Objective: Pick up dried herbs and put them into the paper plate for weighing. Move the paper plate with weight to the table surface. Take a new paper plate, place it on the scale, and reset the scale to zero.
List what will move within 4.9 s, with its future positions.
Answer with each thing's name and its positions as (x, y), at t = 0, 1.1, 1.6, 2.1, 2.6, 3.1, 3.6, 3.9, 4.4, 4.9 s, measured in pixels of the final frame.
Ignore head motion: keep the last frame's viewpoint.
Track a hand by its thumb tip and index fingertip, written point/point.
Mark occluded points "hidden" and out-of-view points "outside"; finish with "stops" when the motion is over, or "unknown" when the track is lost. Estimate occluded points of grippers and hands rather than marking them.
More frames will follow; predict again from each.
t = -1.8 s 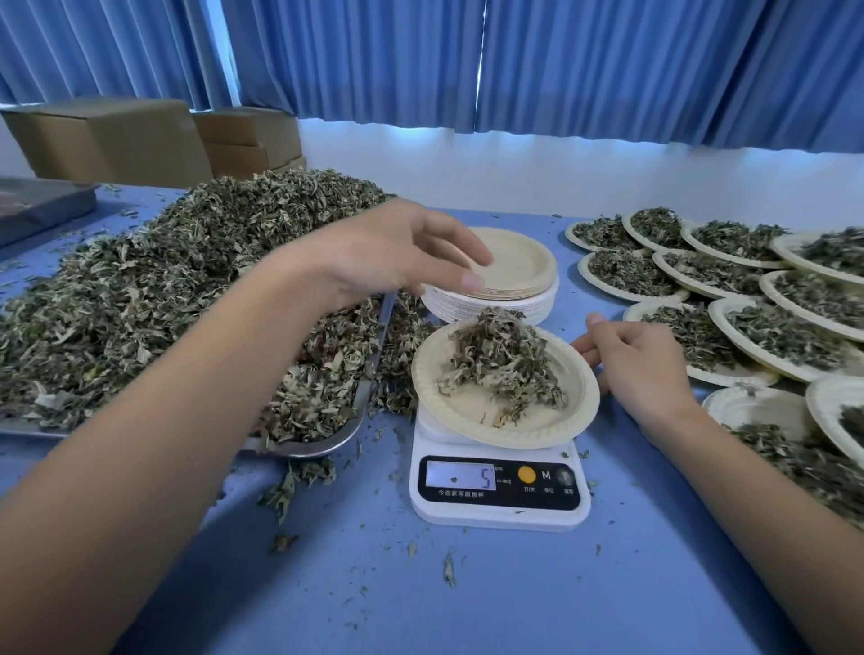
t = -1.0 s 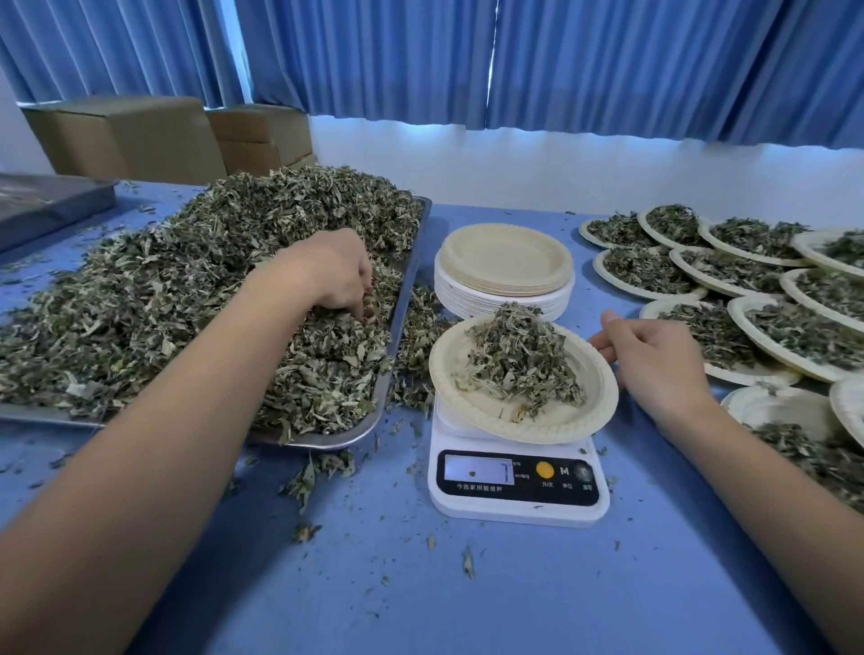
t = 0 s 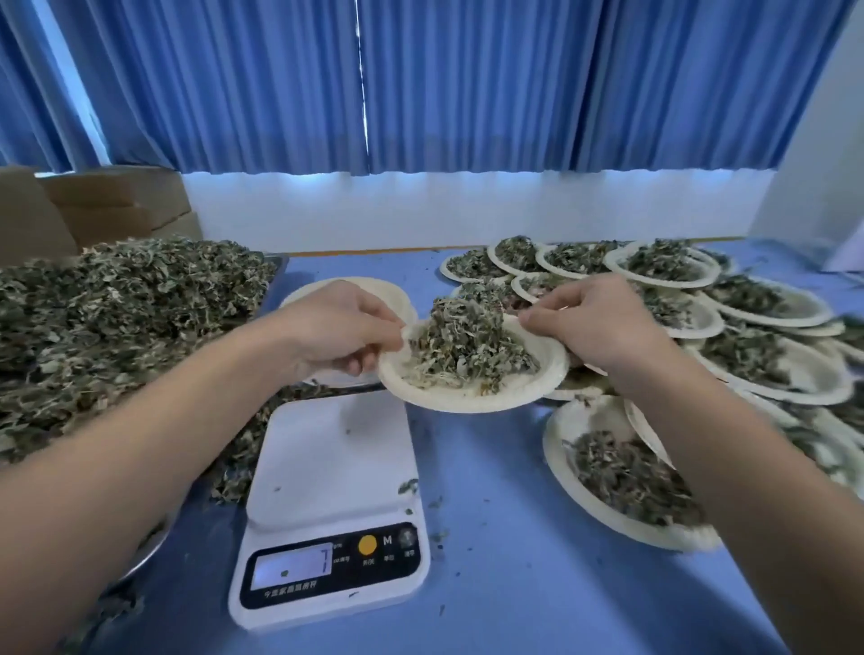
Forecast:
beige paper plate with dried herbs: (471, 365) outside outside outside hidden hidden hidden hidden hidden hidden
beige paper plate: (358, 301) (358, 301) (358, 301) (358, 301) (358, 301) (352, 308) (349, 312) (347, 311) (342, 312) (337, 311)
left hand: (388, 347)/(393, 344) (791, 314)/(784, 306) (863, 347)/outside (785, 291)/(791, 316) (409, 278)/(408, 292) (323, 342)/(330, 346) (320, 340)/(327, 347) (317, 335)/(324, 342) (319, 338)/(323, 340) (318, 339)/(332, 340)
right hand: (518, 314)/(526, 321) outside outside (838, 285)/(813, 293) (436, 284)/(412, 276) (347, 339)/(336, 346) (341, 334)/(334, 340) (343, 338)/(333, 339) (340, 310)/(367, 328) (332, 340)/(335, 348)

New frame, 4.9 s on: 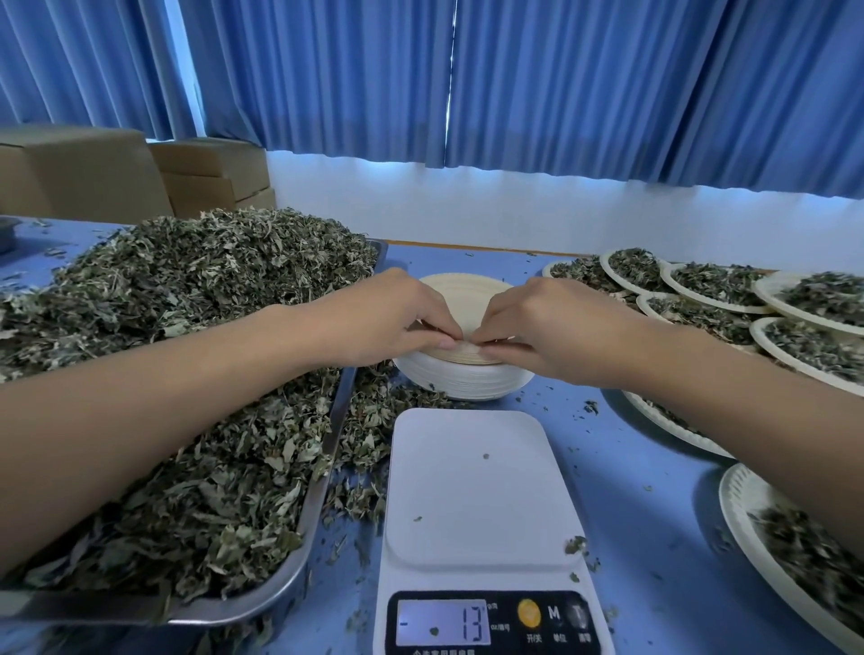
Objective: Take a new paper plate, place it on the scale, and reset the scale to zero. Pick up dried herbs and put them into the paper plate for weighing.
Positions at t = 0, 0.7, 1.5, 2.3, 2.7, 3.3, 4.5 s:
beige paper plate: (466, 312) (482, 284) (482, 471) stops
handful of dried herbs: hidden hidden hidden (292, 339) (290, 339) (406, 363) (467, 435)
left hand: (453, 341)/(464, 344) (438, 268)/(446, 274) (311, 395)/(312, 381) (264, 366)/(291, 320) (264, 374)/(291, 316) (406, 369)/(431, 322) (331, 336)/(336, 327)
right hand: (475, 347)/(470, 354) (533, 235)/(540, 263) (554, 379)/(551, 419) (595, 372)/(570, 403) (594, 372)/(570, 406) (592, 376)/(570, 413) (586, 379)/(568, 417)

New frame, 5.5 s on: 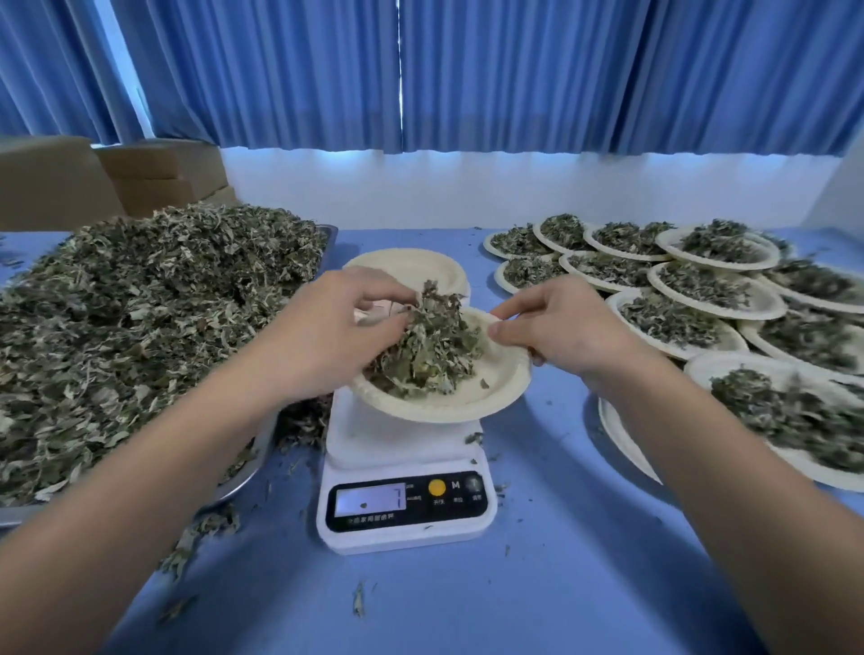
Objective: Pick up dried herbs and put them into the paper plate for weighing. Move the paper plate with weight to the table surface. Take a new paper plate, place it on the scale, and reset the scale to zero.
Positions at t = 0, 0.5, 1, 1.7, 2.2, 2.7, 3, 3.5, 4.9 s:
beige paper plate: (439, 365) (718, 327) outside outside outside hidden hidden hidden hidden
beige paper plate: (408, 274) (408, 274) (408, 274) (408, 274) (408, 274) (399, 277) (399, 277) (394, 278) (398, 399)
handful of dried herbs: (429, 347) (714, 315) outside outside outside hidden hidden hidden hidden
left hand: (407, 312)/(426, 297) (750, 293)/(710, 276) outside outside (621, 281)/(621, 272) (401, 304)/(405, 305) (386, 307)/(401, 302) (383, 300)/(396, 304) (260, 385)/(253, 339)
right hand: (492, 336)/(492, 331) (739, 309)/(745, 305) outside outside (647, 236)/(623, 239) (411, 294)/(404, 305) (410, 309)/(400, 304) (407, 299)/(398, 297) (468, 329)/(458, 348)

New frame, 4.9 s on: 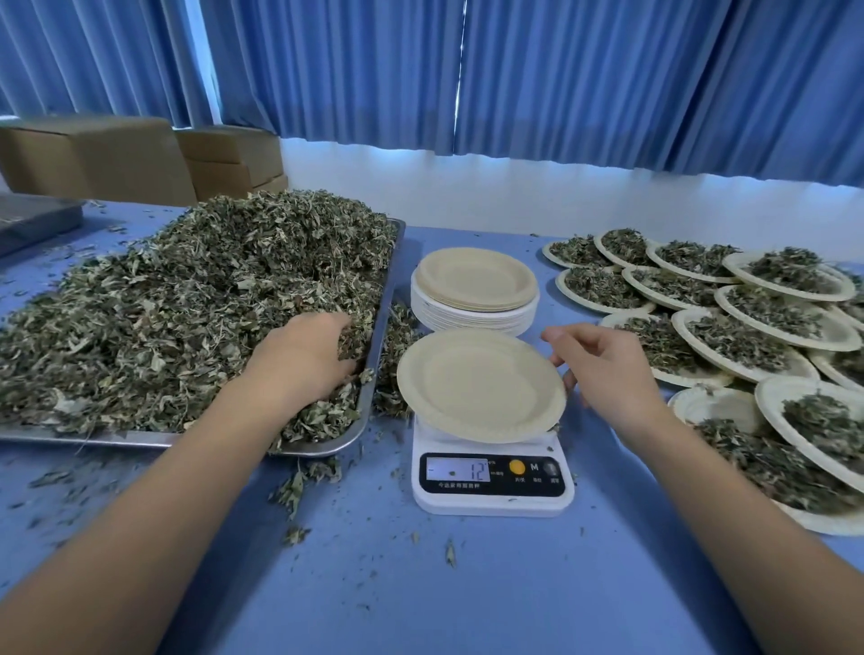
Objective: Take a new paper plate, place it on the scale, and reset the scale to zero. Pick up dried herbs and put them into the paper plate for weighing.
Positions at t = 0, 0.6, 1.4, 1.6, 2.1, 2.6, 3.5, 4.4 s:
handful of dried herbs: hidden (336, 307) (411, 283) (478, 367) (490, 382) stops
small pinch of dried herbs: hidden hidden hidden hidden hidden (338, 335) (367, 289) (468, 371)
left hand: (352, 360)/(347, 318) (337, 318)/(339, 292) (397, 295)/(402, 268) (471, 363)/(477, 326) (337, 368)/(341, 333) (325, 355)/(347, 326) (382, 293)/(384, 278) (354, 364)/(352, 344)
right hand: (552, 329)/(540, 346) (573, 321)/(556, 341) (576, 318)/(558, 341) (581, 321)/(564, 348) (577, 319)/(557, 344) (577, 319)/(558, 346) (575, 320)/(556, 348) (568, 330)/(554, 350)

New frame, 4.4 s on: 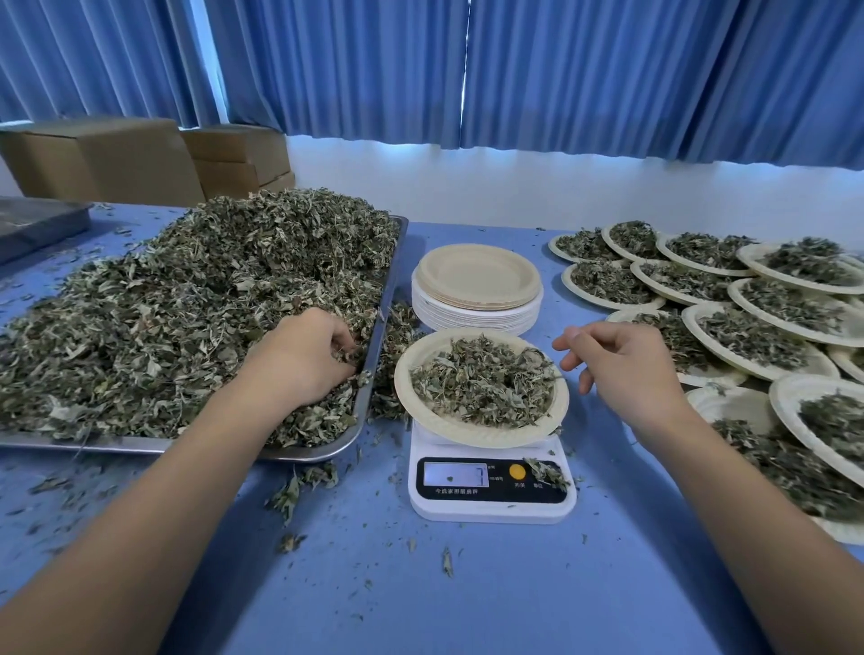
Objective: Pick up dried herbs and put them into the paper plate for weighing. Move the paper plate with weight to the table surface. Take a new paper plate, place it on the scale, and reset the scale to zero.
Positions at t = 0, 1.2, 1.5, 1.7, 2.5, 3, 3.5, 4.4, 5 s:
beige paper plate: (481, 386) (551, 342) (729, 323) (825, 329) (860, 329) stops
handful of dried herbs: (486, 384) (571, 333) (766, 313) outside outside outside hidden hidden hidden
left hand: (354, 365)/(352, 345) (504, 318)/(504, 306) (693, 304)/(688, 298) (796, 304)/(785, 295) (826, 290)/(822, 296) (606, 262)/(605, 274) (469, 296)/(470, 302) (469, 272)/(477, 267) (472, 264)/(463, 268)
right hand: (572, 328)/(557, 350) (625, 313)/(624, 314) (823, 294)/(825, 294) outside outside (643, 256)/(624, 258) (478, 299)/(485, 309) (495, 258)/(511, 270) (493, 261)/(513, 270)

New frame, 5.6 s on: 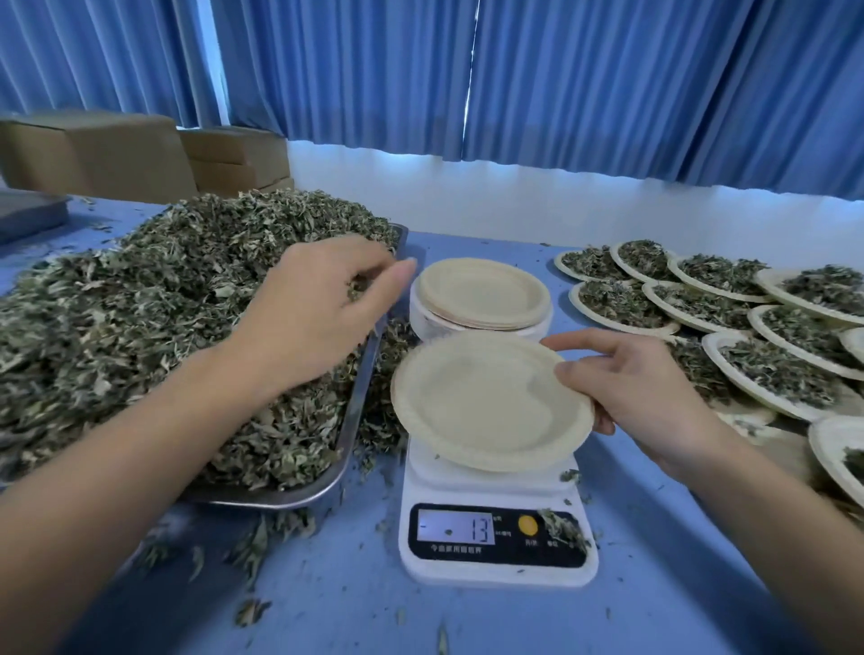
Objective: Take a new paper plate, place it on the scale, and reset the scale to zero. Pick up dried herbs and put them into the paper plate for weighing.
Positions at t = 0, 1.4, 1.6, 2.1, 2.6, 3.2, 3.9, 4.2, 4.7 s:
beige paper plate: (491, 400) (489, 416) (489, 416) (489, 416) (489, 416) (489, 416) (485, 418) (553, 367) (818, 365)
handful of dried herbs: hidden (325, 327) (331, 333) (437, 323) (491, 399) (491, 399) (486, 401) (555, 352) (816, 352)
left hand: (412, 261)/(400, 282) (304, 343)/(314, 297) (317, 344)/(328, 305) (453, 337)/(446, 295) (370, 324)/(378, 307) (325, 359)/(338, 336) (429, 370)/(382, 395) (493, 313)/(473, 334) (741, 330)/(735, 332)
right hand: (558, 370)/(543, 352) (595, 347)/(574, 383) (594, 347)/(573, 383) (588, 349)/(570, 386) (588, 351)/(570, 389) (590, 348)/(570, 387) (549, 379)/(553, 375) (616, 347)/(619, 352) outside

